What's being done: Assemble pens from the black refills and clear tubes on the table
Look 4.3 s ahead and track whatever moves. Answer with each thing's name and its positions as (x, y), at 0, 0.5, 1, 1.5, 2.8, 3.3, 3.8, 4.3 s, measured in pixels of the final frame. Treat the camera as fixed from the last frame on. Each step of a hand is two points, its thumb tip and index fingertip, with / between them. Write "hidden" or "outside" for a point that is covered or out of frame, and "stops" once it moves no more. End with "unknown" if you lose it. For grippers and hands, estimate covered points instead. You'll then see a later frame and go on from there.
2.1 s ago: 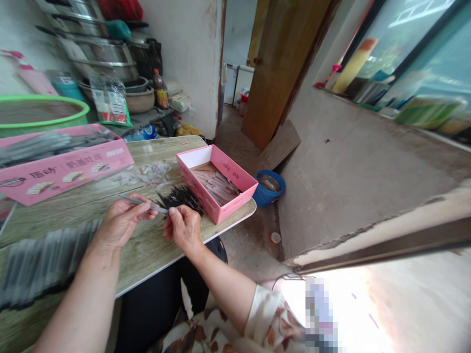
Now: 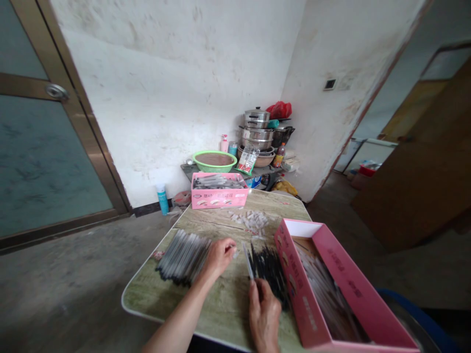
clear pen with black tip: (250, 267) (252, 264) (244, 265) (240, 263) (212, 255) (200, 261) hidden hidden
left hand: (240, 253)/(239, 251) (236, 249)/(239, 247) (228, 238)/(230, 240) (232, 241)/(234, 240) (215, 229)/(217, 225) (205, 237)/(207, 236) (246, 244)/(248, 246) (248, 245)/(251, 245)
right hand: (253, 283)/(249, 284) (258, 284)/(256, 283) (253, 286)/(250, 283) (251, 287)/(248, 283) (252, 285)/(246, 287) (253, 285)/(245, 288) (254, 287)/(246, 288) (270, 281)/(267, 284)

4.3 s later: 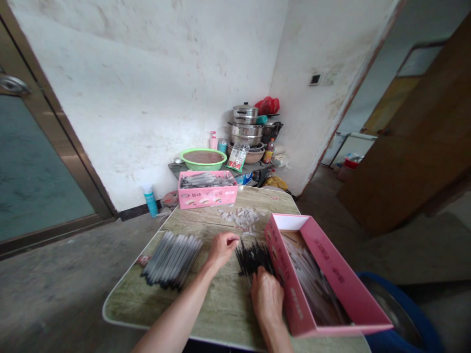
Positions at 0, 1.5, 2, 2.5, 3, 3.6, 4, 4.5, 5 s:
clear pen tube: hidden hidden hidden (272, 225) (266, 230) (232, 257) (237, 260) (232, 249) (232, 245)
black pen refill: hidden (240, 250) (240, 253) (234, 265) (237, 259) (221, 268) (229, 279) hidden hidden
left hand: (238, 242)/(241, 242) (242, 248)/(242, 252) (242, 247)/(243, 252) (240, 256)/(242, 260) (240, 260)/(242, 262) (226, 231)/(234, 241) (243, 253)/(247, 246) (234, 241)/(235, 237) (232, 239)/(231, 232)

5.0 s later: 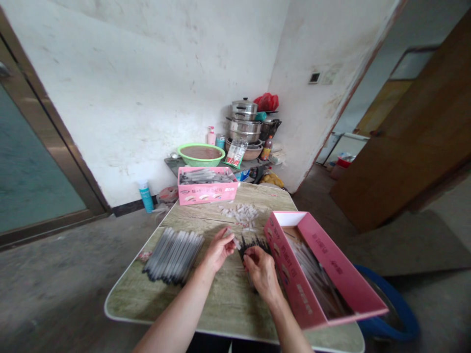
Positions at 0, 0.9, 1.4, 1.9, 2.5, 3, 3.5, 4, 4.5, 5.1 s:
clear pen tube: (234, 241) (235, 242) (238, 242) (240, 243) (240, 245) (240, 244) (240, 244) (240, 244) (240, 245) (253, 251)
left hand: (235, 235)/(232, 228) (234, 233)/(228, 223) (235, 233)/(226, 220) (235, 235)/(227, 220) (235, 235)/(224, 219) (236, 235)/(223, 219) (236, 235)/(223, 219) (235, 235)/(223, 219) (235, 235)/(223, 220) (243, 229)/(245, 228)
right hand: (247, 257)/(244, 257) (246, 252)/(246, 253) (248, 251)/(246, 253) (249, 247)/(247, 254) (250, 247)/(246, 261) (250, 249)/(245, 258) (250, 249)/(246, 262) (249, 250)/(246, 263) (248, 248)/(244, 262) (260, 271)/(255, 288)

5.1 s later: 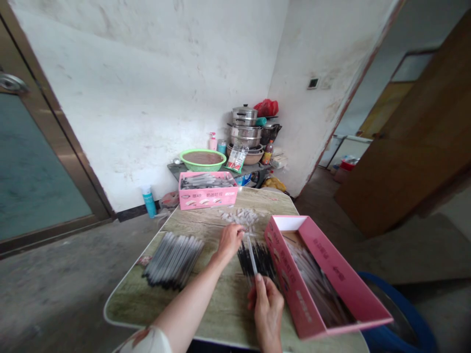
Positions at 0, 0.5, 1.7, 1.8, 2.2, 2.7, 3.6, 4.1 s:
clear pen tube: (252, 256) (261, 259) (252, 260) (249, 261) (246, 262) (245, 261) (243, 263) (236, 262)
left hand: (242, 234)/(245, 233) (248, 233)/(250, 232) (236, 243)/(240, 242) (233, 239)/(236, 238) (233, 238)/(234, 238) (235, 239)/(235, 241) (236, 241)/(234, 244) (220, 229)/(218, 224)
right hand: (258, 277)/(253, 295) (268, 278)/(263, 288) (261, 277)/(258, 285) (258, 280)/(256, 288) (254, 279)/(252, 288) (253, 278)/(253, 282) (251, 276)/(253, 296) (242, 276)/(240, 291)

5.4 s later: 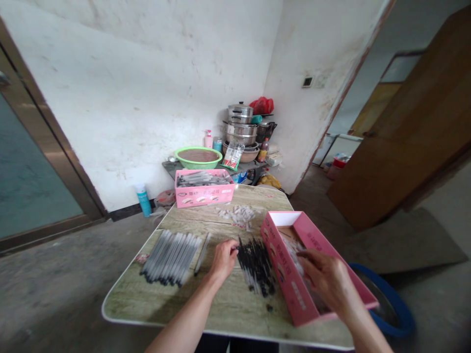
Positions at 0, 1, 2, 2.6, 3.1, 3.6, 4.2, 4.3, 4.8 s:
clear pen tube: hidden hidden (252, 272) (270, 235) (270, 233) (265, 234) (265, 235) (263, 235) (235, 255)
black pen refill: hidden hidden hidden (234, 257) (238, 258) (237, 260) (239, 258) (240, 257) (227, 285)
left hand: (236, 252)/(242, 248) (233, 256)/(238, 245) (229, 247)/(232, 239) (237, 257)/(240, 254) (238, 263)/(242, 261) (239, 263)/(243, 255) (238, 262)/(241, 252) (238, 261)/(241, 252) (235, 243)/(239, 249)
right hand: (298, 258)/(295, 260) (311, 258)/(311, 261) (251, 270)/(256, 282) (270, 233)/(269, 240) (271, 229)/(270, 236) (266, 229)/(266, 238) (265, 229)/(266, 238) (263, 230)/(264, 239) (236, 247)/(238, 259)

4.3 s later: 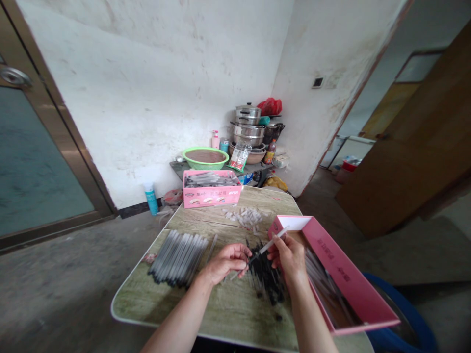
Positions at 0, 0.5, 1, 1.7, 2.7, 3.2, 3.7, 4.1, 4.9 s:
clear pen tube: (273, 240) (244, 260) (222, 242) (226, 241) (238, 246) (237, 246) (239, 246) stops
black pen refill: (249, 262) (235, 290) hidden hidden hidden hidden hidden hidden hidden
left hand: (247, 266)/(250, 257) (243, 247)/(247, 253) (223, 235)/(223, 234) (227, 237)/(226, 237) (231, 237)/(229, 239) (232, 238)/(230, 239) stops
right hand: (273, 235)/(274, 245) (244, 251)/(247, 264) (250, 256)/(249, 271) (266, 297)/(260, 300) (254, 259)/(253, 261) (252, 257)/(252, 255) (253, 256)/(253, 255) (257, 253)/(253, 265) (258, 254)/(255, 264)

